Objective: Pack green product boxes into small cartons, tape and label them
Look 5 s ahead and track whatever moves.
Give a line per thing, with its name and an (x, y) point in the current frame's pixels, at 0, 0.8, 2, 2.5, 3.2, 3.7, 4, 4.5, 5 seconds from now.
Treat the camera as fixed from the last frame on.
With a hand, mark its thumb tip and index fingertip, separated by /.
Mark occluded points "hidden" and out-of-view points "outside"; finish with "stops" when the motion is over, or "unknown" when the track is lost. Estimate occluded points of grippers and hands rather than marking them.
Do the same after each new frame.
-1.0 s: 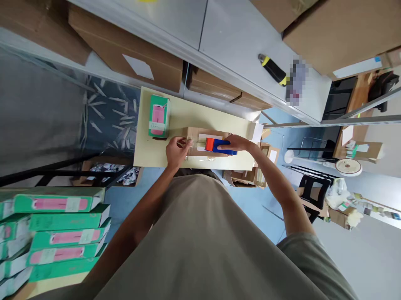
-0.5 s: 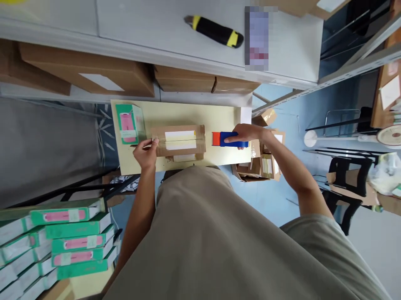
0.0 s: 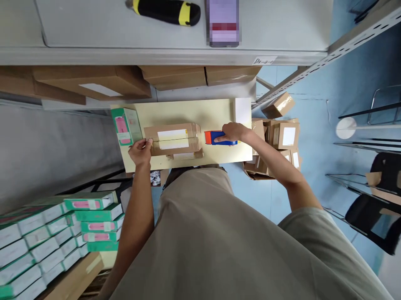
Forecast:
small brown carton: (174, 140) (174, 140) (164, 142) (175, 141) (179, 141) (173, 136) (179, 145) (179, 144) (173, 148)
orange and blue tape dispenser: (219, 137) (215, 143) outside stops
left hand: (150, 139)/(146, 140) (152, 139)/(147, 135) (149, 140)/(148, 136) (153, 136)/(157, 142) (154, 140)/(156, 138) (139, 145)/(150, 147) (172, 158)/(166, 144) (176, 161)/(168, 146) (168, 164)/(153, 151)
right hand: (214, 144)/(226, 141) (210, 144)/(219, 149) (175, 122)/(191, 103) (196, 137)/(197, 135) (200, 133)/(204, 134) (208, 140)/(205, 142) (191, 145)/(207, 138) (194, 149)/(205, 136) (198, 149)/(198, 150)

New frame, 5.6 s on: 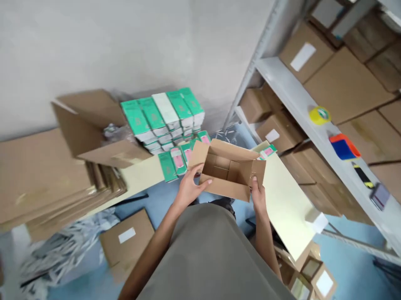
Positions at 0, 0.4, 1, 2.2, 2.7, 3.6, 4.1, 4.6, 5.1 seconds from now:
small brown carton: (227, 169) (161, 163) (160, 160) (164, 161) (128, 151) (156, 158) (154, 158) (156, 159) (154, 156)
clear bubble wrap piece: hidden hidden hidden (67, 123) (103, 144) (159, 155) (160, 157) (161, 161) (163, 160)
left hand: (210, 180)/(205, 165) (144, 182)/(133, 173) (109, 171)/(104, 168) (39, 106)/(58, 113) (75, 127)/(88, 130) (150, 167)/(152, 159) (153, 165)/(159, 163) (109, 136)/(102, 126) unknown
right hand: (254, 178)/(249, 175) (192, 154)/(193, 153) (181, 147)/(185, 151) (180, 148)/(188, 156) (126, 138)/(145, 123) (173, 152)/(176, 141) (163, 160)/(165, 145) (159, 165)/(165, 156) (167, 161)/(173, 153)

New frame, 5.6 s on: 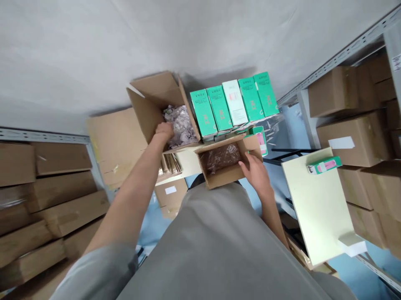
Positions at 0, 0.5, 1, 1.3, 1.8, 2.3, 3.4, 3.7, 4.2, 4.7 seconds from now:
small brown carton: (226, 160) (225, 161) (226, 171) (226, 171) (226, 171) (226, 171) (226, 171) (220, 167) (221, 167) (261, 183)
clear bubble wrap piece: hidden (174, 138) (224, 154) (221, 156) (233, 152) (228, 153) (228, 154) (225, 158) (224, 160) (238, 165)
right hand: (241, 162)/(243, 153) (236, 159)/(239, 143) (237, 158)/(238, 158) (223, 166)/(222, 160) (249, 157)/(247, 156) (239, 163)/(242, 155) (232, 164)/(231, 159) (240, 163)/(240, 158) (257, 161)/(256, 160) (268, 169)/(268, 177)

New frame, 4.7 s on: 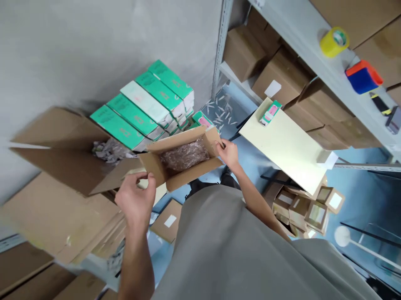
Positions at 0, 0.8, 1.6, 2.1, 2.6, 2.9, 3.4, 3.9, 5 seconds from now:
small brown carton: (183, 157) (324, 144) (316, 133) (321, 130) (328, 128) (327, 134) (321, 134) (321, 134) (252, 136)
green product box: (270, 113) (270, 113) (270, 110) (280, 106) (322, 140) (304, 137) (294, 139) (304, 135) (245, 133)
clear bubble wrap piece: (184, 156) (290, 144) (295, 141) (295, 141) (295, 141) (295, 141) (295, 141) (295, 141) (250, 142)
left hand: (150, 175)/(149, 175) (276, 129)/(270, 128) (272, 121)/(266, 110) (279, 117)/(275, 111) (315, 141)/(313, 133) (296, 136)/(298, 129) (284, 135)/(290, 131) (295, 128)/(296, 122) (228, 139)/(226, 142)
right hand: (216, 143)/(220, 150) (310, 159)/(311, 166) (317, 154)/(318, 159) (322, 146)/(315, 150) (315, 147)/(311, 148) (314, 148)/(319, 141) (303, 149)/(303, 142) (322, 148)/(320, 150) (282, 124)/(277, 131)

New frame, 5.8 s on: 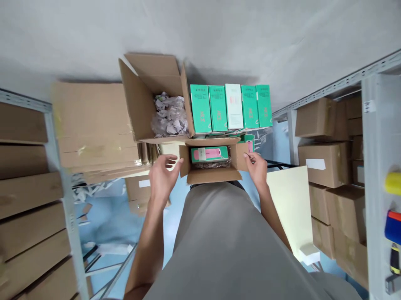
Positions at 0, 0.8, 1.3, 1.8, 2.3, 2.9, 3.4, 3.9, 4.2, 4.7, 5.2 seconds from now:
clear bubble wrap piece: hidden hidden (177, 138) (214, 154) (203, 165) (218, 159) (213, 157) (205, 158) (206, 157) (205, 158) (208, 160)
clear bubble wrap piece: hidden hidden hidden hidden hidden hidden hidden hidden hidden (149, 102) (144, 91)
right hand: (245, 153)/(244, 157) (246, 162)/(243, 164) (222, 174)/(233, 146) (244, 165)/(242, 167) (216, 167)/(216, 171) (236, 158)/(231, 152) (218, 166)/(217, 159) (218, 166)/(216, 157) (217, 165)/(215, 157) (216, 164)/(212, 156) (222, 167)/(218, 160)

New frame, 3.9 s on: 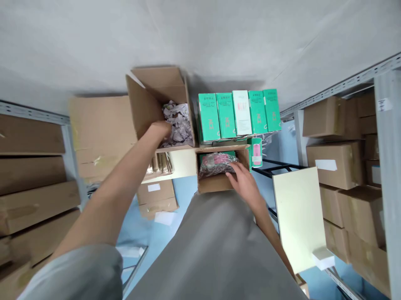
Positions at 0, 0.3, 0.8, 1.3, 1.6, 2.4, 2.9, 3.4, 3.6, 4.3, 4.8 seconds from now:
clear bubble wrap piece: (216, 164) (216, 164) (216, 165) (219, 166) (222, 167) (226, 171) (229, 173) hidden hidden hidden hidden
clear bubble wrap piece: hidden hidden (161, 114) (159, 106) (171, 116) (227, 162) (222, 167) (216, 167) (223, 165) stops
right hand: (228, 172)/(226, 163) (227, 171)/(225, 163) (227, 170)/(222, 162) (232, 173)/(228, 166) (235, 171)/(232, 163) (249, 163)/(246, 161) (258, 164)/(257, 164) (227, 173)/(225, 171) (247, 168)/(242, 165) (235, 167)/(231, 163) (226, 169)/(228, 158)

